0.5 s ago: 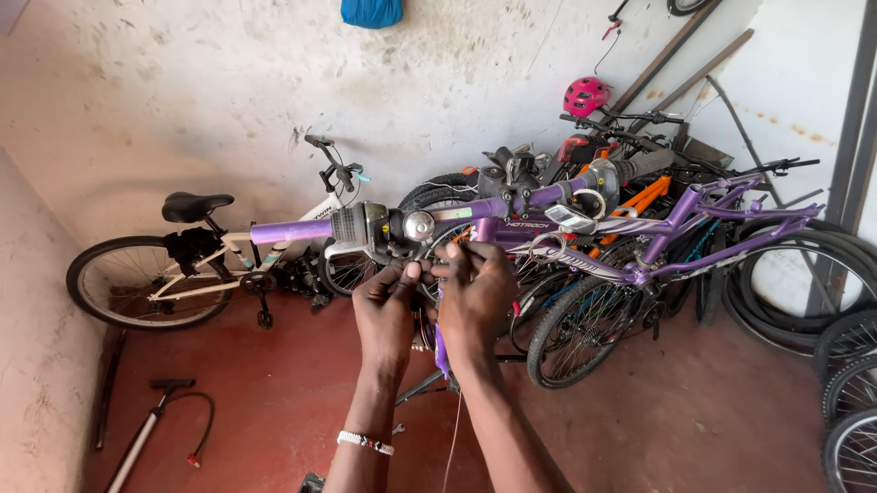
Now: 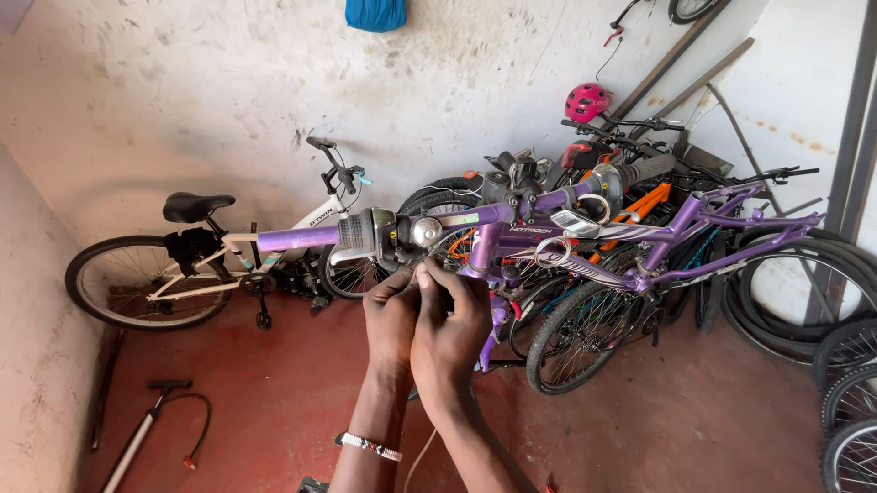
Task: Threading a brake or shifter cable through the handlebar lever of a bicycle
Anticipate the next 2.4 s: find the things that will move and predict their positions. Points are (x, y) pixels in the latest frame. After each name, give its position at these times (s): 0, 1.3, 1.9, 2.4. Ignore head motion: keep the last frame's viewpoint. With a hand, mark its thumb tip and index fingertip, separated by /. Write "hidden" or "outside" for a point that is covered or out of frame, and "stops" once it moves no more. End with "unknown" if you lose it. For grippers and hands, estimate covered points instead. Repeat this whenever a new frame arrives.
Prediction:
thin steel bicycle cable: (428, 444) (442, 397) (451, 387) (438, 387)
right hand: (422, 277)/(423, 264) (447, 264)/(439, 261) (451, 263)/(450, 265) (437, 263)/(432, 256)

